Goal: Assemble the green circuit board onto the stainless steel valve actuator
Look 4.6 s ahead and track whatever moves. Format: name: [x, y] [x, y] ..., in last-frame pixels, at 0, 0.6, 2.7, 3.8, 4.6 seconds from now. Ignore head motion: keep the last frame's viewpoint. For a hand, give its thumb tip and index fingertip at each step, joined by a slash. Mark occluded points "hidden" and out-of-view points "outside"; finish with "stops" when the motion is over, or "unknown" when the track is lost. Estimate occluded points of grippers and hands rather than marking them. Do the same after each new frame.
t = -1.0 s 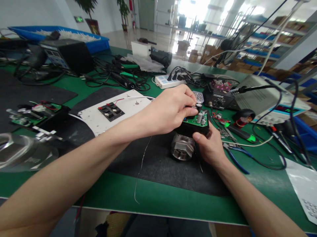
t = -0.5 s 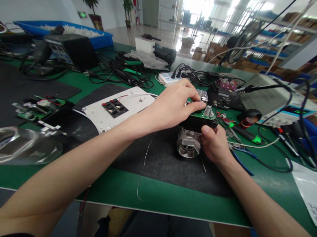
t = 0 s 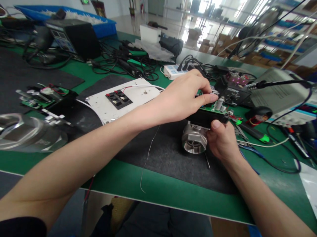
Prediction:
steel valve actuator with black housing and green circuit board: [203, 121] [203, 127] [210, 122] [213, 116] [202, 119]
left hand: [214, 96]/[210, 100] [213, 110]/[208, 109] [218, 99]/[216, 97] [217, 104]/[206, 96] [198, 138]/[201, 93]
right hand: [209, 120]/[207, 104] [202, 134]/[202, 114] [216, 122]/[205, 106] [223, 112]/[209, 111] [189, 134]/[208, 122]

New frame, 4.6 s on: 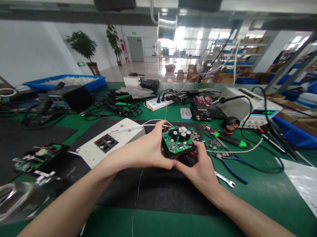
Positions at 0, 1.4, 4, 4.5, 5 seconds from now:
steel valve actuator with black housing and green circuit board: [178, 144] [180, 160] hidden hidden [177, 150]
left hand: [176, 164]/[172, 123] [172, 194]/[164, 134] unknown
right hand: [172, 160]/[185, 145] [175, 177]/[189, 136] unknown

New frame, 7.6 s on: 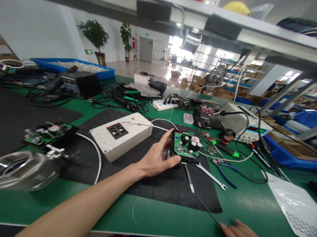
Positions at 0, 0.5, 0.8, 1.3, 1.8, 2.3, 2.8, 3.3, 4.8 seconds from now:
left hand: [181, 159]/[173, 129] [181, 160]/[174, 129] [180, 161]/[174, 130] [180, 165]/[174, 130] stops

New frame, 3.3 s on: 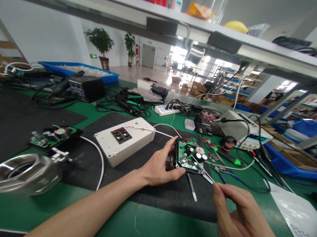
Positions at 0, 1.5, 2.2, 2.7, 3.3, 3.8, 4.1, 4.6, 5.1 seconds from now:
right hand: [218, 186]/[216, 187] [210, 185]/[210, 186] [211, 185]/[210, 187] [208, 181]/[206, 184] [208, 186]/[206, 190] unknown

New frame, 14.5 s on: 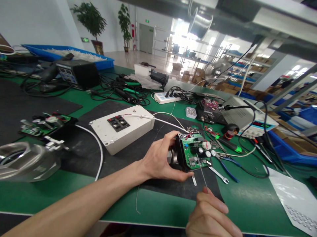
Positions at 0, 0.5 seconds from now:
right hand: [205, 194]/[213, 218] [202, 185]/[208, 219]

